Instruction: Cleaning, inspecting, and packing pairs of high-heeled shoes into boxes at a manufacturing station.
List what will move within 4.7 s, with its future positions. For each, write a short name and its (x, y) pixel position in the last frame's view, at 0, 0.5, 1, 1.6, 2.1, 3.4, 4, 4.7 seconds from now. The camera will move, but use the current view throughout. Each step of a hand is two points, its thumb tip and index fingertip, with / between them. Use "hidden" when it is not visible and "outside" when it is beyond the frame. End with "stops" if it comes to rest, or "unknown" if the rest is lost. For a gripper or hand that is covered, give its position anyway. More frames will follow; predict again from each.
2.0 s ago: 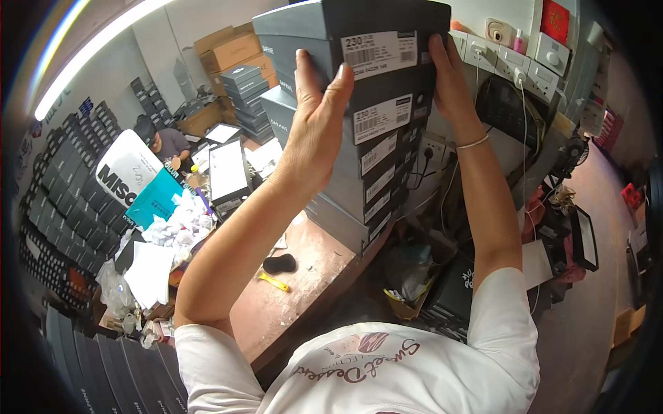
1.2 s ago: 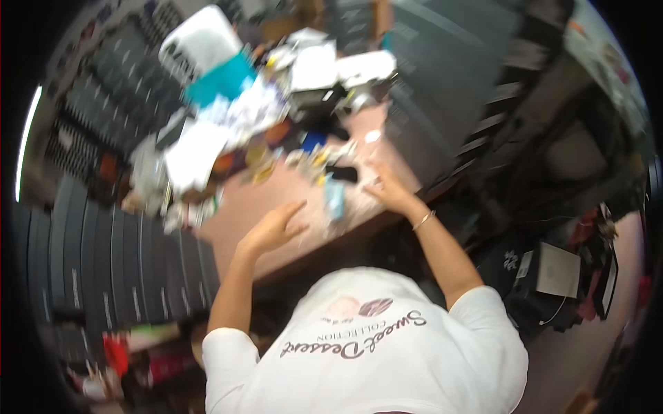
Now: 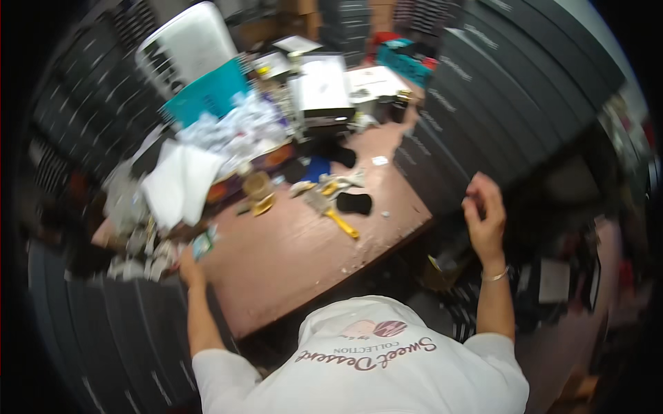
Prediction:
dark grey shoebox base: hidden (554, 50) (405, 161) (246, 278) (266, 250) (234, 240) stops
dark grey shoebox lid with white logo: hidden (564, 31) (395, 163) (265, 264) (278, 240) (215, 275) stops
white fabric shoe bag: hidden hidden hidden hidden hidden (287, 240) (271, 196) (240, 246)
left hand: (203, 251)/(199, 241) (227, 258)/(209, 238) (255, 248)/(257, 242) (247, 265)/(238, 266) (268, 263)/(279, 265) (298, 260)/(294, 251) (279, 246)/(282, 234) (236, 260)/(249, 243)

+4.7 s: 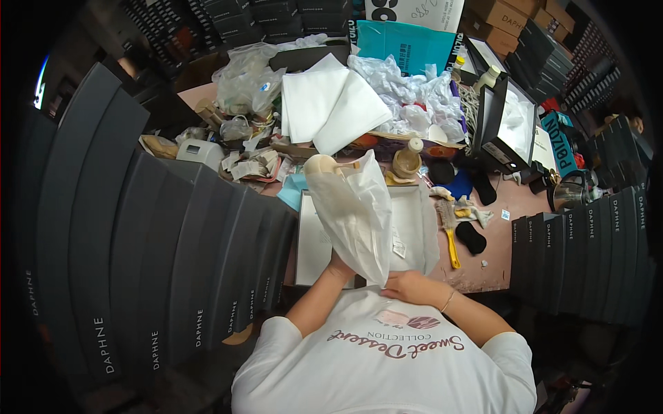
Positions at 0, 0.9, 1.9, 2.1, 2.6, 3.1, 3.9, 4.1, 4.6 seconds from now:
dark grey shoebox base: (399, 233) (399, 233) (399, 233) (399, 233) (399, 233) (399, 233) (399, 233) (399, 233) (399, 252)
dark grey shoebox lid with white logo: (316, 243) (316, 243) (316, 243) (316, 243) (316, 243) (316, 243) (458, 226) (433, 239) (391, 238)
beige high-heeled shoe: (337, 197) (342, 221) hidden hidden hidden hidden hidden hidden hidden
white fabric shoe bag: (352, 212) (359, 262) (385, 221) (363, 236) (363, 204) (391, 217) (391, 217) (391, 217) hidden
left hand: (341, 224)/(362, 213) (346, 239)/(364, 225) (367, 232)/(355, 206) (348, 224)/(351, 202) (349, 201)/(362, 186) (367, 237)/(368, 227) (409, 274)/(416, 271) (401, 270)/(391, 250) (360, 254)/(363, 251)
right hand: (391, 289)/(398, 279) (382, 276)/(369, 267) (418, 197)/(414, 187) (383, 218)/(377, 199) (384, 256)/(387, 231) (415, 271)/(415, 258) (477, 236)/(455, 229) (454, 233)/(444, 237) (405, 251)/(416, 231)

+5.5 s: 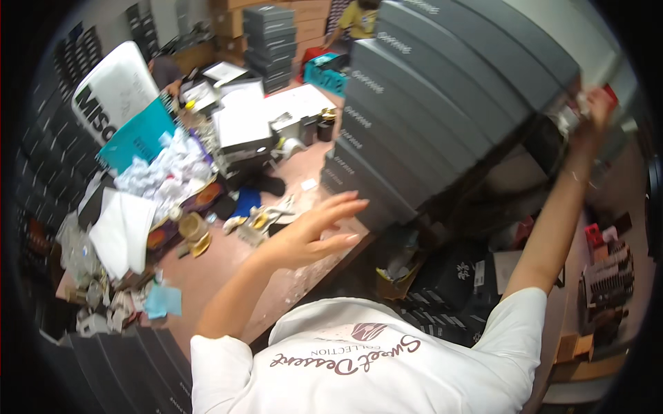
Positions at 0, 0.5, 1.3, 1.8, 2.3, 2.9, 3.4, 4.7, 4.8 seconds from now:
black thermos flask: (326, 127) (326, 127) (333, 134) (299, 80) (206, 277) (211, 290) (146, 368) hidden hidden
gold thermos lid: (327, 114) (327, 114) (338, 121) (309, 68) (195, 257) (219, 211) (230, 233) hidden hidden
left hand: (351, 240)/(360, 204) (242, 301)/(220, 292) (241, 313)/(208, 308) (240, 301)/(209, 299) (229, 294)/(179, 256) (229, 307)/(177, 273) (141, 362)/(98, 370) unknown
right hand: (598, 103)/(590, 90) (298, 137)/(310, 128) (327, 126)/(346, 118) (296, 77)/(316, 61) (205, 286)/(185, 242) (220, 241)/(207, 196) (232, 257)/(220, 225) (224, 254)/(211, 227) (224, 253)/(211, 226)

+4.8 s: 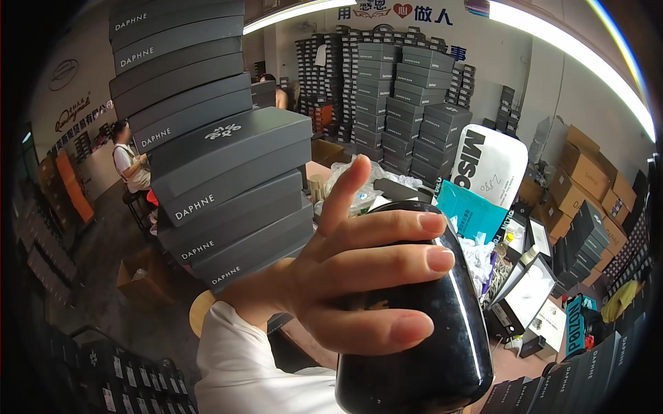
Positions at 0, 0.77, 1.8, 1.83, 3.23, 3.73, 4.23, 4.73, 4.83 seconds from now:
black thermos flask: (414, 321) (413, 293) (416, 278) (420, 276) (386, 295) (403, 282) (415, 260) (427, 271) (430, 274)
gold thermos lid: hidden (464, 350) hidden hidden (426, 342) hidden hidden hidden hidden
left hand: (427, 319)/(431, 339) (411, 284)/(414, 264) (428, 283)/(424, 262) (431, 281)/(426, 262) (373, 224)/(388, 227) (397, 283)/(401, 251) (414, 268)/(418, 238) (440, 278)/(439, 266) (441, 281)/(444, 271)
right hand: (440, 349)/(452, 327) (437, 359)/(451, 336) (425, 357)/(441, 334) (426, 356)/(442, 334) (414, 344)/(422, 335) (390, 308)/(389, 311) (389, 358)/(386, 359) (395, 354)/(389, 355) (396, 354)/(389, 356)

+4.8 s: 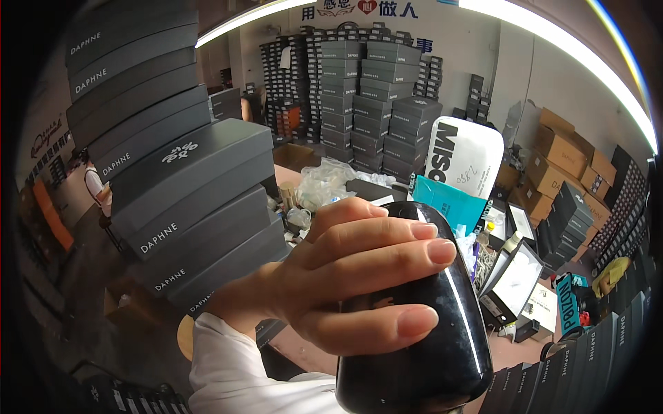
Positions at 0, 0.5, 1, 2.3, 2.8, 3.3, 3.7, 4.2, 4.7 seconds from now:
black thermos flask: (412, 316) (433, 296) (377, 232) (378, 296) (396, 318) (397, 321) (444, 333) (548, 334) (540, 354)
gold thermos lid: hidden hidden hidden (391, 275) (410, 303) (404, 311) (451, 333) (559, 341) (548, 356)
left hand: (426, 314)/(427, 323) (420, 324)/(458, 319) (390, 305)/(393, 252) (368, 347)/(368, 314) (390, 346)/(381, 317) (391, 352)/(386, 321) (404, 362)/(406, 325) (343, 328)/(334, 312) (342, 331)/(333, 315)
right hand: (391, 357)/(384, 359) (396, 356)/(389, 355) (394, 353)/(387, 353) (366, 322)/(378, 298) (375, 349)/(409, 319) (392, 362)/(407, 339) (416, 354)/(444, 343) (549, 336)/(558, 353) (537, 355)/(540, 362)

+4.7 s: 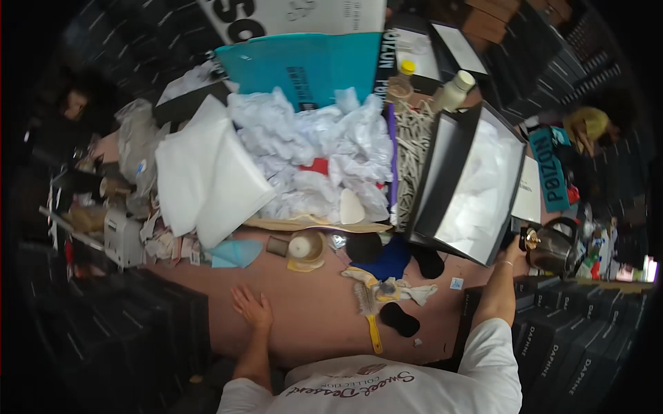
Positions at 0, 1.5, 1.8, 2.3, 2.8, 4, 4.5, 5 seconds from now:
black thermos flask: (521, 242) hidden (505, 268) stops
dark grey shoebox base: hidden outside (268, 402) (285, 375) stops
dark grey shoebox lid with white logo: hidden (154, 396) (272, 358) (287, 360) (218, 356) stops
cream slingback high heel with tag: hidden hidden hidden hidden (317, 338) (303, 334) (306, 335) (238, 321)
translucent divider paper: hidden hidden hidden hidden (271, 381) (222, 376) stops
thin white plastic wrap: hidden hidden hidden hidden hidden (307, 365) (302, 383) (359, 354)
left hand: (262, 295)/(241, 284) (187, 396)/(191, 373) (243, 357)/(260, 339) (266, 355)/(256, 331) (288, 351)/(282, 333) (295, 357)/(291, 324) (280, 336)/(284, 314) (231, 316)/(244, 310)
right hand: (516, 231)/(521, 237) outside (316, 405)/(308, 400) (321, 368)/(316, 356) (315, 357)/(323, 344) (305, 372)/(312, 352) (315, 377)/(312, 358) (374, 368)/(378, 349)

